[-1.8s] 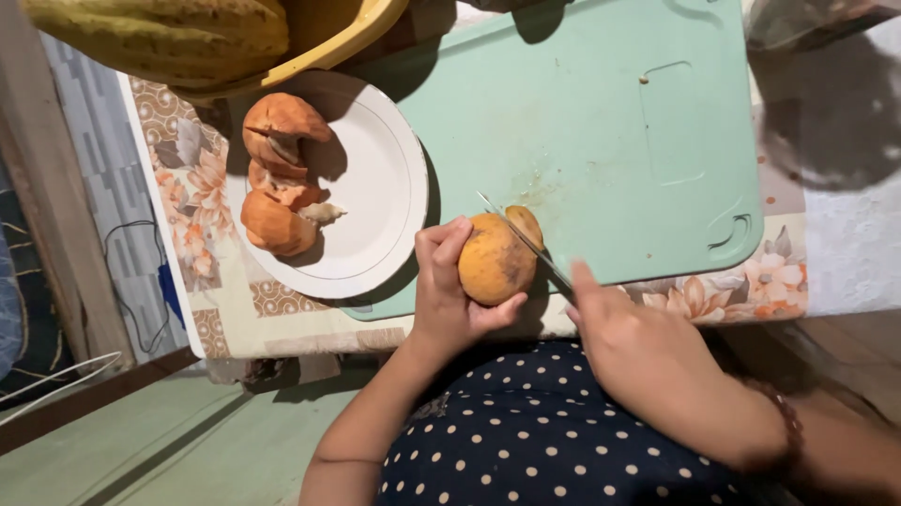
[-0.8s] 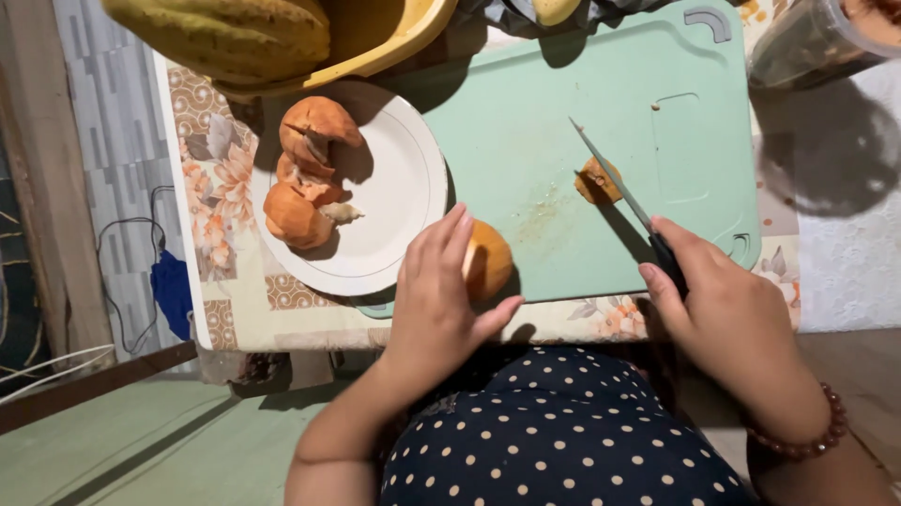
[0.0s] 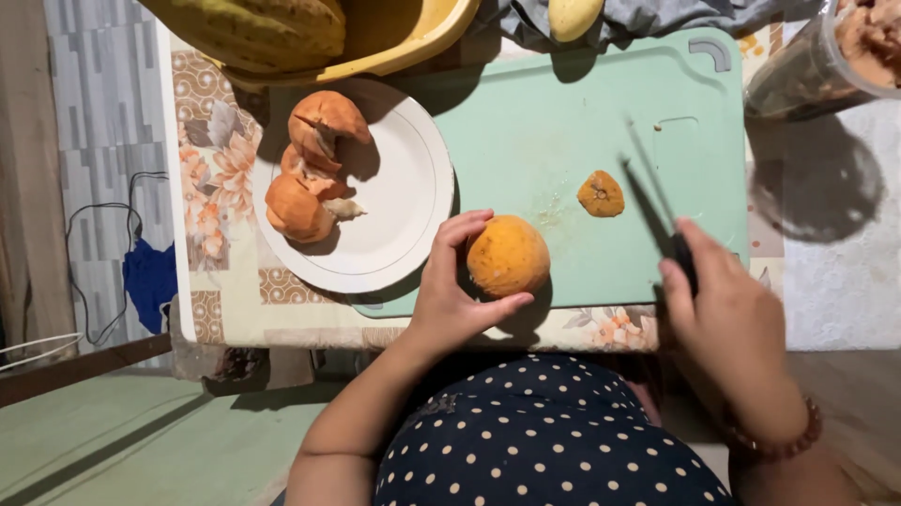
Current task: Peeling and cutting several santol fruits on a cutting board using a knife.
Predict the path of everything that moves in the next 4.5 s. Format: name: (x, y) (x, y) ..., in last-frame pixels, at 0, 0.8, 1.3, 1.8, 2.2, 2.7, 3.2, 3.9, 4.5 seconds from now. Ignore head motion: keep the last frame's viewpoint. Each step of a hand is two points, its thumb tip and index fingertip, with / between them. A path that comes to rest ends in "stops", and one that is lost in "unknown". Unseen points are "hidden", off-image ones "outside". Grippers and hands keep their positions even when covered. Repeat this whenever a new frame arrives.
black-handled kitchen knife: (672, 219) (675, 176) stops
small santol end slice with stem mark: (601, 194) (571, 240) (535, 265) (525, 277) (527, 275) (523, 257) (516, 272) (517, 279) (536, 250)
left hand: (527, 298)/(484, 218) (527, 311)/(486, 223) (522, 311)/(495, 228) (516, 308)/(494, 227) (519, 309)/(495, 228) (522, 308)/(497, 232) (525, 309)/(493, 232) (526, 299)/(491, 230) (529, 305)/(500, 230)
right hand: (662, 269)/(678, 224) (579, 257)/(576, 217) (565, 289)/(535, 263) (555, 318)/(528, 293) (561, 313)/(536, 292) (551, 289)/(526, 270) (555, 304)/(531, 283) (551, 303)/(532, 290) (559, 276)/(543, 262)

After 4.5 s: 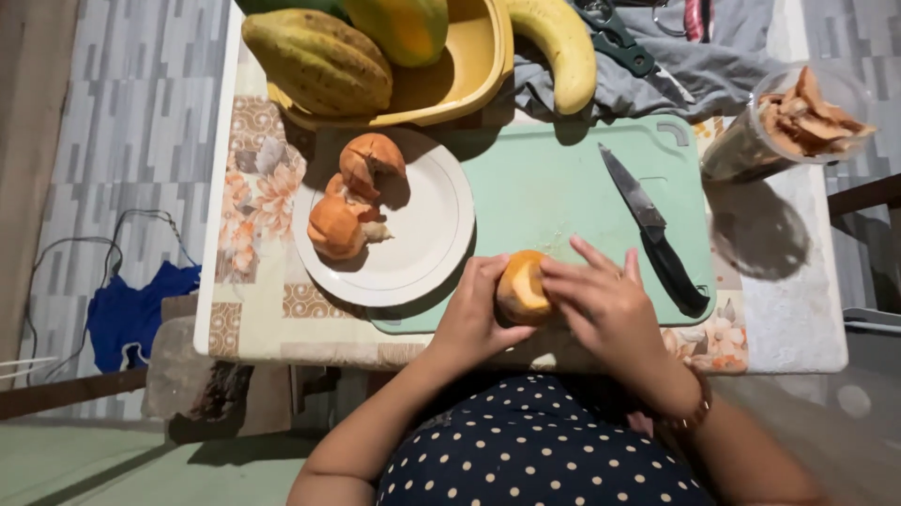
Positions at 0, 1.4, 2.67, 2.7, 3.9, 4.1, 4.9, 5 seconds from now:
round yellow-orange santol fruit: (525, 287) (527, 269) (520, 261) (521, 264) (530, 266) (535, 256) (504, 256) (508, 259)
black-handled kitchen knife: (650, 224) (650, 224) (650, 224) (650, 224) (650, 224) (641, 222) (601, 282) (597, 285)
left hand: (527, 333)/(509, 260) (531, 309)/(510, 245) (532, 302)/(515, 236) (532, 301)/(516, 236) (540, 303)/(507, 230) (540, 298)/(511, 226) (491, 280)/(490, 226) (480, 284)/(487, 219)
right hand: (556, 304)/(544, 290) (540, 309)/(531, 295) (525, 297)/(527, 258) (528, 288)/(532, 250) (670, 253)/(707, 198) (633, 269)/(658, 217) (611, 325)/(631, 253) (598, 319)/(616, 252)

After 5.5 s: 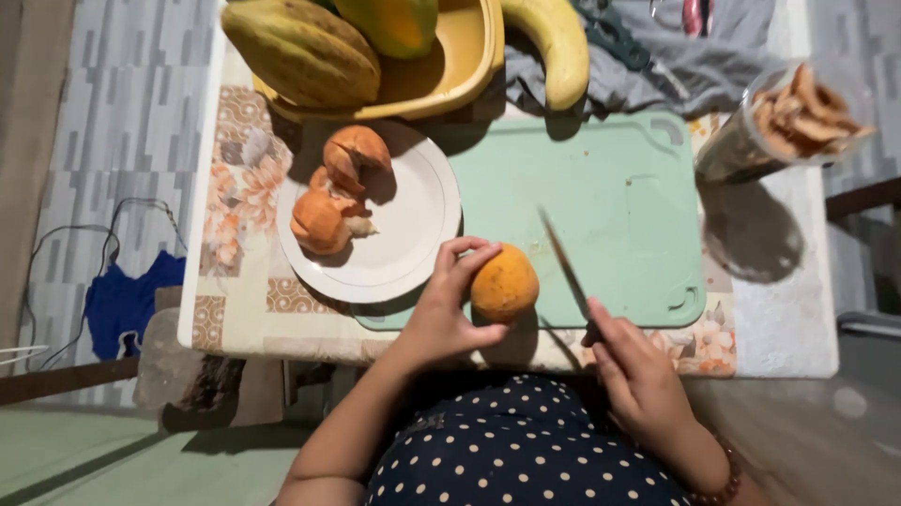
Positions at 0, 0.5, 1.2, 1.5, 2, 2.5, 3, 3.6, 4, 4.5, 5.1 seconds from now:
black-handled kitchen knife: (584, 309) (568, 321) (575, 320) (573, 321) (569, 314) (538, 266) (548, 288) (541, 285) (553, 299) (547, 298) (551, 310)
left hand: (503, 326)/(499, 246) (501, 323)/(486, 248) (507, 319)/(490, 244) (509, 320)/(490, 243) (510, 318)/(491, 241) (508, 317)/(489, 243) (507, 323)/(487, 248) (507, 327)/(488, 253) (507, 326)/(486, 252) (508, 324)/(486, 251) (507, 319)/(479, 250)
right hand: (598, 350)/(590, 299) (592, 385)/(574, 329) (606, 394)/(584, 333) (605, 397)/(583, 333) (599, 389)/(575, 326) (564, 331)/(539, 275) (582, 353)/(552, 298) (554, 325)/(567, 307) (561, 336)/(573, 316) (553, 332)/(570, 321) (562, 347)/(581, 336)

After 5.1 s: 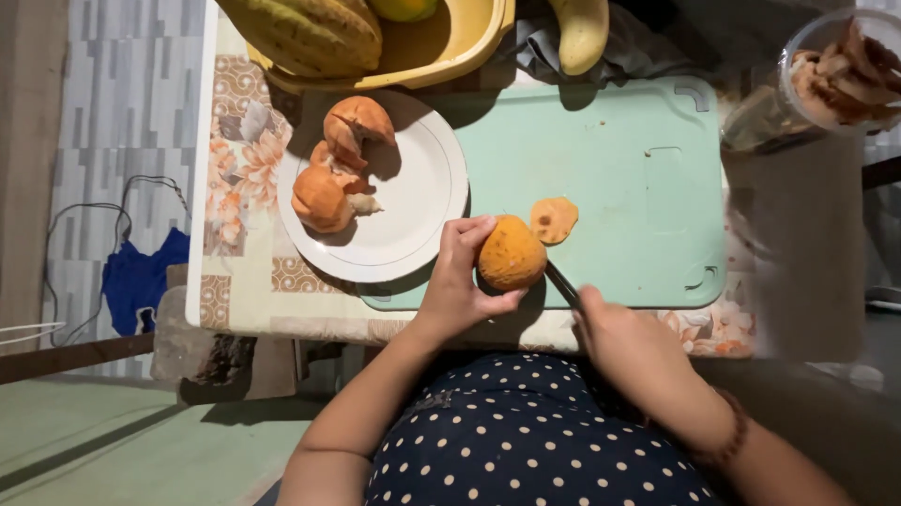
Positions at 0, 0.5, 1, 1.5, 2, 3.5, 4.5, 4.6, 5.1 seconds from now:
round yellow-orange santol fruit: (511, 253) (512, 266) (511, 268) (514, 267) (511, 267) (526, 265) (517, 267) (520, 271) (532, 285)
black-handled kitchen knife: (565, 284) (657, 195) (659, 188) (659, 188) (659, 188) (659, 188) (659, 197) (661, 215) (570, 315)
thin round santol end slice: (553, 219) (553, 219) (584, 230) hidden hidden (832, 72) (845, 95) stops
left hand: (518, 293)/(490, 221) (512, 307)/(492, 236) (507, 318)/(482, 244) (514, 316)/(497, 250) (512, 318)/(498, 247) (512, 317)/(506, 244) (524, 302)/(495, 220) (524, 309)/(504, 235) (545, 328)/(520, 250)
right hand: (575, 322)/(594, 311) (641, 246)/(665, 201) (581, 242)/(580, 205) (532, 308)/(510, 280) (531, 287)/(522, 259) (845, 93)/(847, 75) (662, 253)/(668, 204) (669, 263)/(684, 195) (562, 330)/(569, 264)

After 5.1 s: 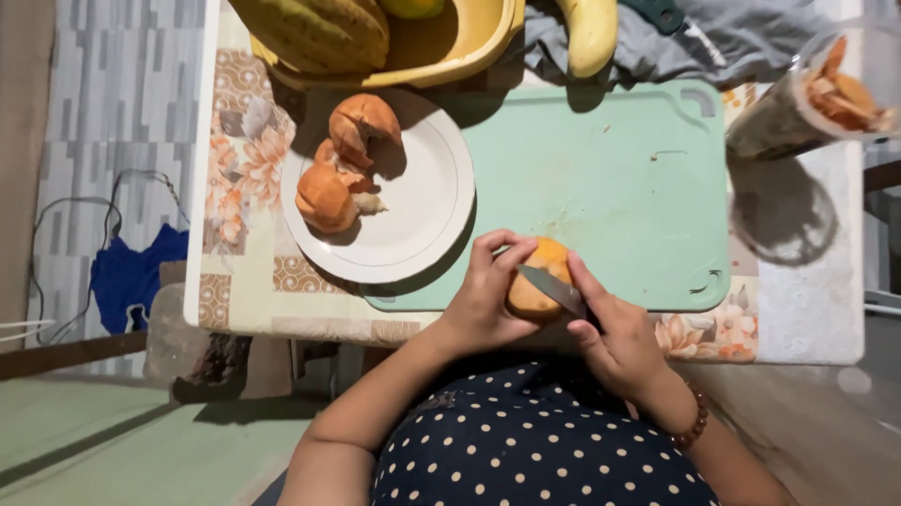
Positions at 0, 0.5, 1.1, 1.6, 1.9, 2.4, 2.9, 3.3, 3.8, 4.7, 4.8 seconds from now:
black-handled kitchen knife: (579, 306) (570, 303) (563, 294) (562, 285) (560, 294) (564, 289) (568, 317) (565, 305) (565, 311) stops
left hand: (552, 321)/(531, 241) (542, 330)/(528, 226) (547, 319)/(524, 225) (548, 318)/(535, 251) (539, 323)/(527, 229) (540, 324)/(532, 233) (548, 329)/(497, 224) (549, 326)/(518, 237) (542, 329)/(523, 239) (531, 338)/(538, 247) (533, 334)/(536, 247)
right hand: (569, 322)/(577, 256) (565, 323)/(572, 259) (568, 315)/(563, 263) (570, 310)/(563, 261) (569, 314)/(559, 263) (576, 312)/(559, 266) (575, 337)/(582, 274) (569, 326)/(565, 275) (573, 332)/(561, 283) (584, 337)/(565, 275) (580, 334)/(562, 275)

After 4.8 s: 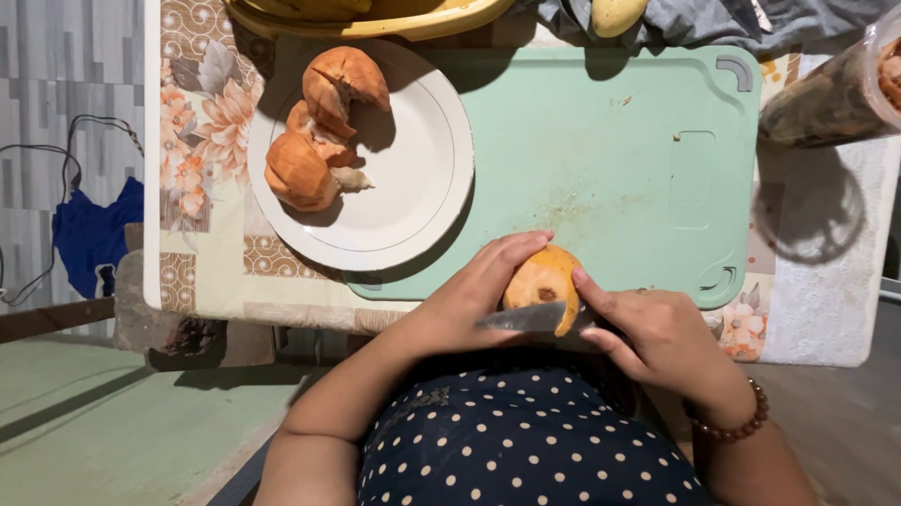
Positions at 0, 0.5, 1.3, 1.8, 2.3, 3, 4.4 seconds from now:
left hand: (536, 332)/(547, 241) (529, 333)/(556, 245) (529, 316)/(521, 224) (518, 326)/(528, 230) (521, 332)/(538, 235) (530, 324)/(521, 238) (515, 338)/(533, 247)
right hand: (587, 333)/(572, 271) (591, 331)/(574, 275) (570, 321)/(572, 266) (572, 330)/(574, 269) (580, 333)/(566, 269) (570, 340)/(577, 270) (572, 328)/(562, 273)

